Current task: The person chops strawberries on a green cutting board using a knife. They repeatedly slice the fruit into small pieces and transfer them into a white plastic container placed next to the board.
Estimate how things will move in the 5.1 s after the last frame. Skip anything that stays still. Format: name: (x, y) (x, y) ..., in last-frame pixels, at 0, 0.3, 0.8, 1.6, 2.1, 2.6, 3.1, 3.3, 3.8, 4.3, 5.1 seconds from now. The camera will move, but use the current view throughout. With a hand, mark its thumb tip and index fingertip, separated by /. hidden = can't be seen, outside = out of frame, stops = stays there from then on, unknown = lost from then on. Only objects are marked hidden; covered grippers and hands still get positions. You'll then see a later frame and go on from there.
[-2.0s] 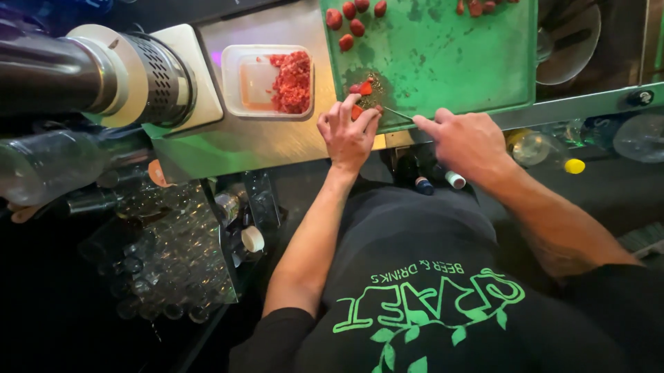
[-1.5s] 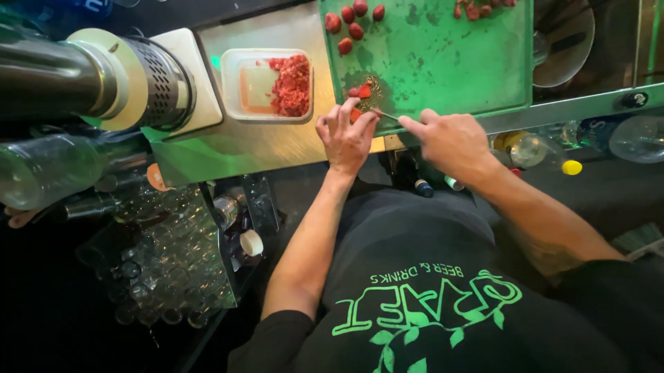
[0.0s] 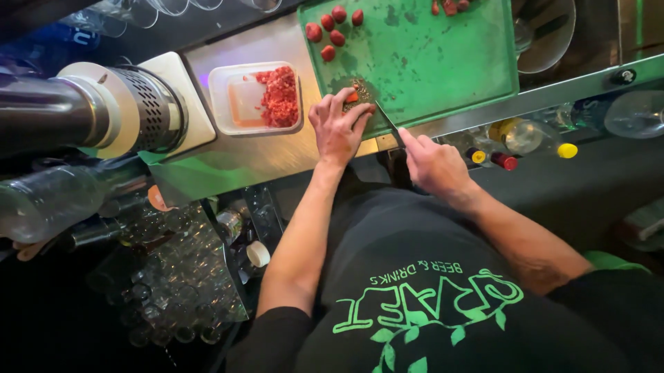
black-handled knife: (395, 130) (389, 129) (386, 122) (378, 127) (379, 120) (371, 119) (372, 126) (370, 123) (400, 130) (404, 115) (399, 106)
left hand: (371, 113)/(367, 107) (373, 112)/(368, 106) (372, 111)/(366, 105) (367, 112)/(361, 108) (366, 115)/(360, 110) (364, 116)/(358, 113) (362, 117)/(358, 115) (362, 117)/(358, 115) (347, 117)/(352, 107) (358, 124)/(369, 107) (356, 126)/(367, 104)
right hand: (409, 151)/(399, 130) (402, 151)/(391, 129) (394, 145)/(383, 122) (386, 149)/(376, 128) (387, 145)/(377, 124) (381, 145)/(369, 123) (382, 150)/(371, 130) (381, 150)/(369, 127) (414, 139)/(406, 130) (417, 118)/(404, 114) (415, 109)/(399, 105)

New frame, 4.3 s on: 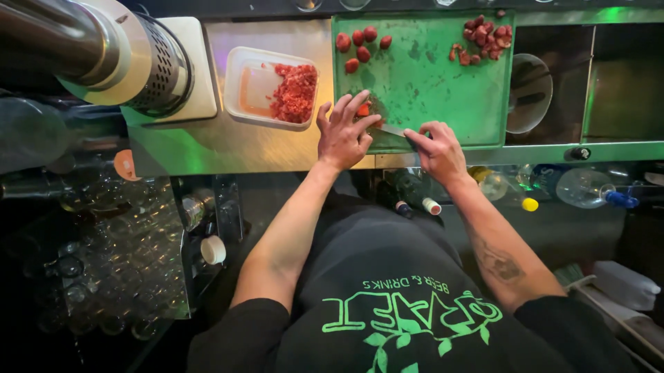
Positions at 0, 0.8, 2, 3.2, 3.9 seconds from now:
black-handled knife: (407, 135) (403, 126) (407, 126) (421, 135) (432, 144)
left hand: (364, 132)/(378, 120) (362, 134)/(378, 116) (365, 131)/(351, 113) (340, 136)/(338, 124) (374, 126)/(375, 121)
right hand: (418, 140)/(407, 134) (416, 132)/(404, 125) (418, 130)/(409, 125) (428, 144)/(425, 134) (437, 152)/(435, 142)

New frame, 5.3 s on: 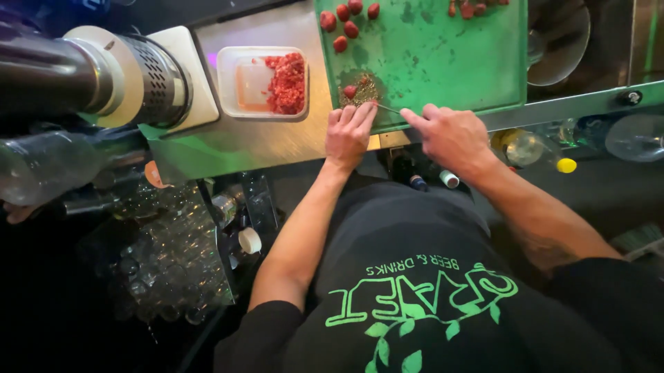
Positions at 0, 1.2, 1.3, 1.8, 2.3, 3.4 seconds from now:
black-handled knife: (405, 114) (400, 115) (394, 112) (390, 112) (393, 113) hidden
left hand: (370, 111)/(376, 106) (369, 111)/(373, 109) (369, 111)/(373, 109) (369, 113)/(372, 111) (367, 115)/(371, 111) (369, 132)/(385, 121)
right hand: (426, 135)/(405, 116) (427, 138)/(404, 118) (416, 131)/(395, 114) (412, 126)/(390, 112) (416, 126)/(394, 114) (437, 155)/(430, 149)

